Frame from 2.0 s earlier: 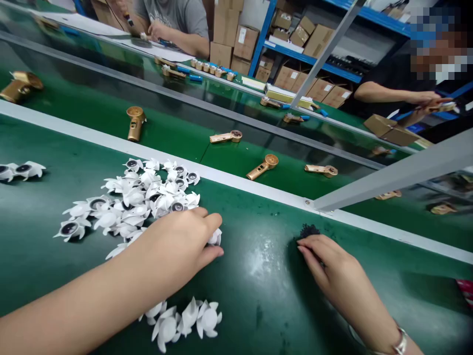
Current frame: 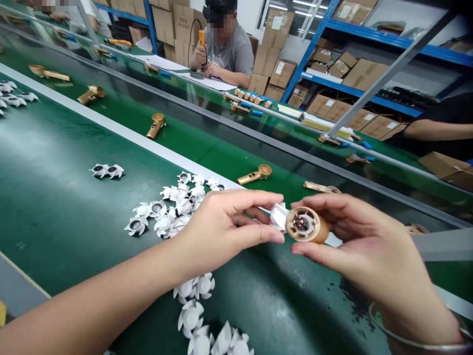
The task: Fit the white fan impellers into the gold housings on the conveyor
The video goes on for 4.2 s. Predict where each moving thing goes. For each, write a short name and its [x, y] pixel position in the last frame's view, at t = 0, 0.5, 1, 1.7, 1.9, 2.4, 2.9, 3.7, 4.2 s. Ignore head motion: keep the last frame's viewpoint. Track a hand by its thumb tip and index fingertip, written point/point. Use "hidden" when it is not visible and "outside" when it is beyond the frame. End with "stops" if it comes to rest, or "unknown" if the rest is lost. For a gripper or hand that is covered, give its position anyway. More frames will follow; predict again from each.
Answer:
white fan impeller: [279, 217] [292, 237] [281, 242] hidden hidden hidden hidden hidden hidden
white fan impeller: hidden hidden hidden [256, 329] [263, 323] [298, 280] [295, 271] [275, 216] [294, 255]
gold fan housing: [305, 225] [314, 240] [296, 252] [291, 193] stops
gold fan housing: [322, 188] [322, 188] [322, 188] [322, 188] [322, 188] [322, 188] [322, 188] [284, 169] [321, 264]
left hand: [286, 238]/[284, 203] [300, 264]/[300, 224] [299, 266]/[305, 248] [244, 338]/[254, 324] [258, 328]/[261, 320] [320, 316]/[296, 274] [316, 310]/[291, 262] [287, 240]/[278, 205] [308, 292]/[310, 238]
right hand: [294, 246]/[306, 204] [302, 268]/[307, 221] [292, 271]/[287, 236] [343, 260]/[338, 261] [349, 319]/[338, 312] [326, 286]/[326, 301] [305, 269]/[305, 280] [281, 173]/[298, 147] [306, 279]/[310, 234]

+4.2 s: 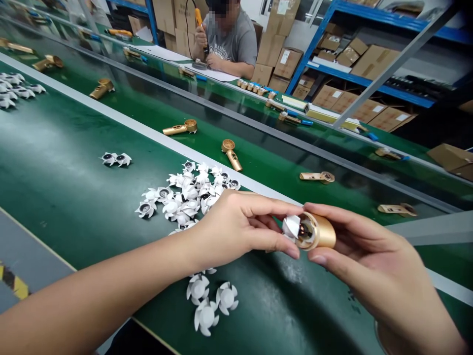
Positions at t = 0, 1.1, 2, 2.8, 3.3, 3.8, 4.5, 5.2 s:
white fan impeller: [292, 228] [283, 239] hidden hidden hidden hidden hidden hidden
white fan impeller: hidden hidden hidden [292, 238] [287, 231] [261, 185] [271, 192] [294, 245]
gold fan housing: [316, 232] [302, 241] [231, 150] stops
gold fan housing: [317, 177] [317, 177] [317, 177] [317, 177] [317, 177] [241, 139] [279, 246] [321, 251]
left hand: [304, 257]/[308, 213] [308, 260]/[271, 231] [232, 256]/[236, 249] [308, 262]/[292, 225] [304, 256]/[289, 225] [277, 195]/[262, 179] [284, 209]/[271, 182] [308, 279]/[316, 231]
right hand: [303, 250]/[308, 211] [293, 261]/[288, 222] [342, 271]/[336, 269] [302, 244]/[300, 251] [307, 257]/[296, 248] [245, 129]/[246, 135] [287, 255]/[282, 245] [296, 265]/[302, 200]

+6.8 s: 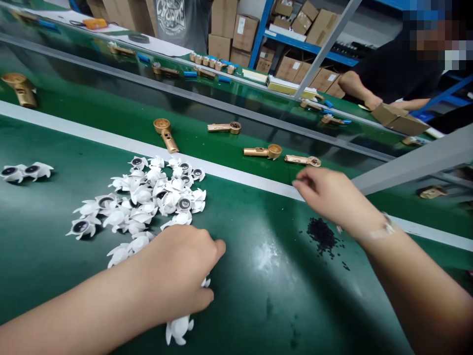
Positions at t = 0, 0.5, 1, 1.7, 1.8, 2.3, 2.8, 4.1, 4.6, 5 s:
white fan impeller: [205, 283] [218, 257] [251, 231] [213, 175] [212, 174] [181, 149] [237, 207] [235, 206] hidden hidden
white fan impeller: hidden hidden hidden hidden hidden hidden hidden hidden [147, 279] [197, 263]
gold fan housing: [224, 127] [224, 127] [224, 127] [224, 127] [224, 127] [223, 136] [262, 209] [264, 213] [275, 176] [258, 151]
left hand: [207, 284]/[206, 271] [223, 263]/[216, 257] [269, 259]/[254, 221] [228, 180]/[221, 167] [225, 178]/[218, 164] [201, 161]/[194, 133] [245, 232]/[245, 192] [247, 231]/[245, 204] [146, 261]/[168, 241] unknown
right hand: [294, 183]/[296, 186] [317, 246]/[312, 247] [267, 232]/[265, 240] [211, 132]/[207, 118] [191, 120]/[192, 107] [213, 146]/[209, 104] [249, 230]/[246, 188] [253, 229]/[246, 194] [267, 155]/[276, 165] [312, 230]/[305, 228]

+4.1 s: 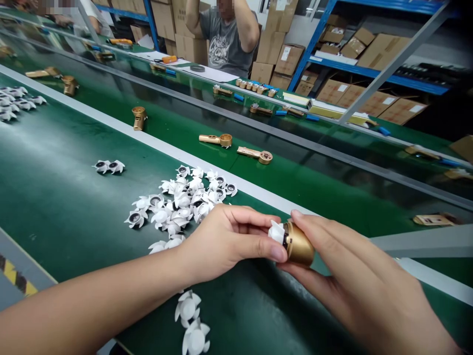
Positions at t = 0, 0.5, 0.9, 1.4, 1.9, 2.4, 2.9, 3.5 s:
white fan impeller: hidden [182, 281] [231, 279] [294, 276] [284, 266] [261, 204] [252, 188] [272, 225]
gold fan housing: [298, 245] [309, 203] [293, 173] stops
gold fan housing: [255, 154] [255, 154] [255, 154] [255, 154] [255, 154] [255, 154] [200, 133] [289, 244]
left hand: [288, 264]/[289, 235] [184, 263]/[203, 249] unknown
right hand: [291, 262]/[290, 223] [307, 181]/[315, 193] [359, 281]/[348, 276] [347, 279]/[343, 285] [300, 263]/[298, 275] [273, 199]/[262, 182] [203, 139]/[208, 130] [264, 261]/[271, 215]

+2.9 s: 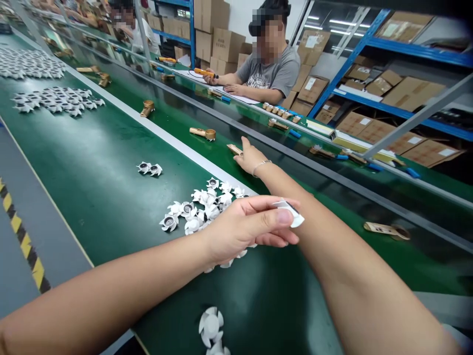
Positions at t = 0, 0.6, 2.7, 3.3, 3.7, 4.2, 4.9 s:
white fan impeller: [290, 214] [301, 255] [376, 236] stops
white fan impeller: hidden hidden [273, 300] [342, 309] [328, 293] [313, 227] [331, 286]
gold fan housing: [236, 150] [346, 283] [303, 199] stops
gold fan housing: [387, 230] [387, 230] [387, 230] [387, 230] [387, 230] [293, 173] [342, 296]
left hand: [301, 213]/[305, 207] [313, 289]/[321, 249] [257, 293]/[262, 292] outside/[328, 288] [341, 338]/[316, 279] [312, 247]/[297, 223] [323, 315]/[326, 268]
right hand: [236, 156]/[240, 147] [308, 294]/[311, 246] [384, 343]/[370, 336] [343, 311]/[342, 324] [346, 327]/[332, 312] [294, 173]/[296, 168] [334, 312]/[327, 265]

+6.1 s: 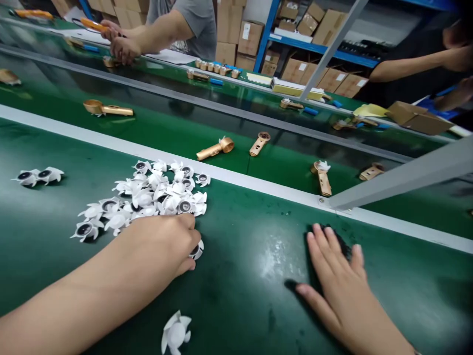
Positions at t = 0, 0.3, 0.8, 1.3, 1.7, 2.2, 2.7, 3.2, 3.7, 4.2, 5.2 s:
white fan impeller: [196, 249] [207, 249] [226, 249] [242, 234] [229, 241] [227, 232] [227, 228] [183, 180] [154, 160] [195, 207] [253, 171]
gold fan housing: [259, 144] [259, 144] [259, 144] [259, 144] [259, 144] [259, 144] [259, 144] [188, 125] [222, 158] [227, 212] [265, 192]
right hand: [295, 280]/[306, 236] [293, 275]/[301, 231] [308, 247]/[300, 244] [273, 235]/[269, 247] [246, 237]/[241, 247] [244, 230]/[242, 241] [250, 239]/[240, 239] [187, 119]/[188, 108] [214, 172]/[218, 140] [229, 224]/[221, 185] [258, 172]/[259, 165]

